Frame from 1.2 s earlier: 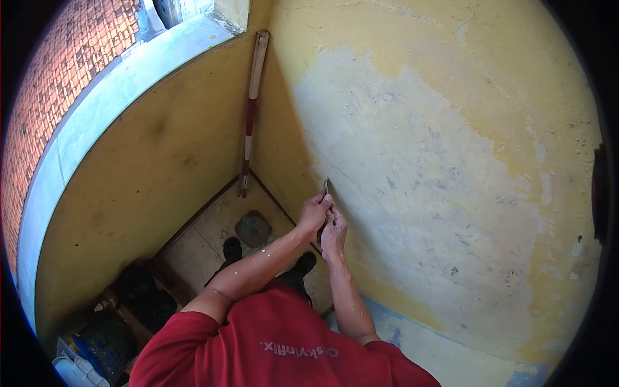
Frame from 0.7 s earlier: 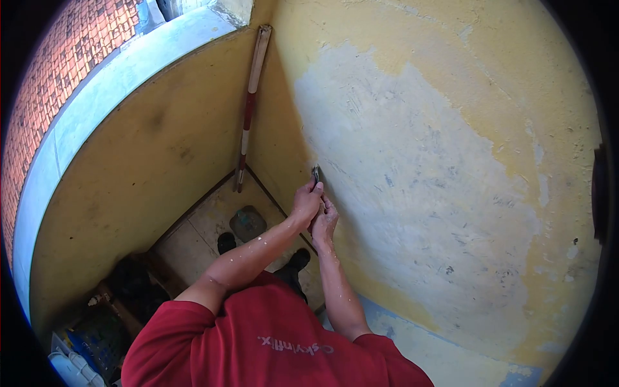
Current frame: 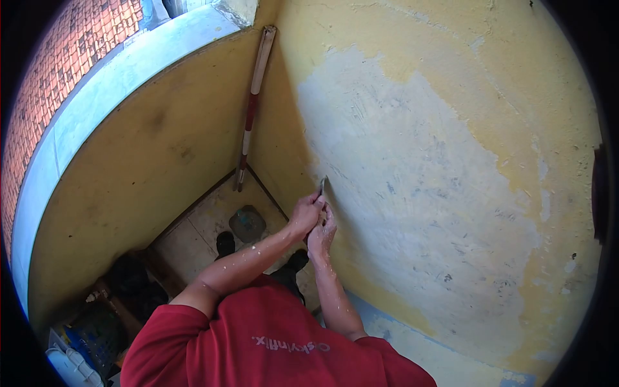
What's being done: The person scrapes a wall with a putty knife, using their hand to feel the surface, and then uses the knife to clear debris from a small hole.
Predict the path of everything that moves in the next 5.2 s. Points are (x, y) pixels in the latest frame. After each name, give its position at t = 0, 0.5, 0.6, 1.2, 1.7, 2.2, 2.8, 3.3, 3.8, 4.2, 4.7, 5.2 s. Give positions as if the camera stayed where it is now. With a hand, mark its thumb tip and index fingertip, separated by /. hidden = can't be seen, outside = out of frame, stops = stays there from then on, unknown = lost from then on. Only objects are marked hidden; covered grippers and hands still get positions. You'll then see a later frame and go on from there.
metal putty knife: (322, 188) (313, 177) (317, 183) (317, 185) (317, 182) (317, 181) (316, 180) (317, 190) (323, 194) (322, 191) (313, 188) (313, 184)
left hand: (321, 197)/(323, 195) (316, 186)/(317, 182) (318, 194)/(321, 193) (319, 194)/(324, 189) (320, 194)/(323, 186) (320, 192)/(321, 183) (319, 188)/(324, 187) (317, 195)/(323, 193) (325, 202)/(330, 197) (321, 198)/(324, 202) (314, 192)/(318, 195) (315, 188)/(318, 192)
right hand: (317, 211)/(319, 204) (317, 198)/(315, 193) (317, 208)/(317, 202) (318, 206)/(317, 198) (320, 206)/(320, 197) (321, 202)/(321, 194) (322, 201)/(322, 195) (315, 209)/(317, 202) (325, 217)/(323, 203) (319, 210)/(316, 198) (313, 205)/(308, 197) (315, 201)/(312, 190)

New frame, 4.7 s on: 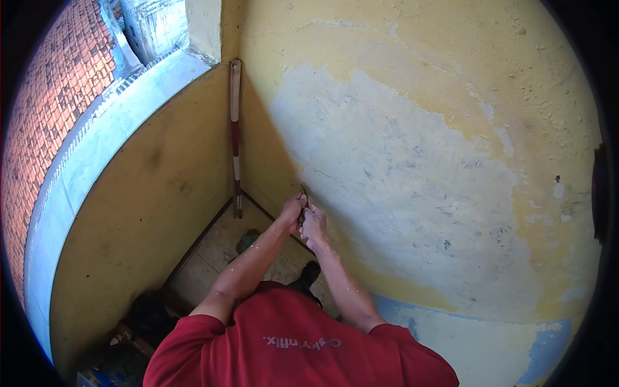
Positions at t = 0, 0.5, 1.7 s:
metal putty knife: (304, 193) (302, 190) (290, 182)
left hand: (306, 198)/(310, 200) (305, 193)/(309, 196) (292, 181)/(297, 183)
right hand: (306, 209)/(300, 203) (307, 204)/(302, 195) (295, 195)/(288, 194)

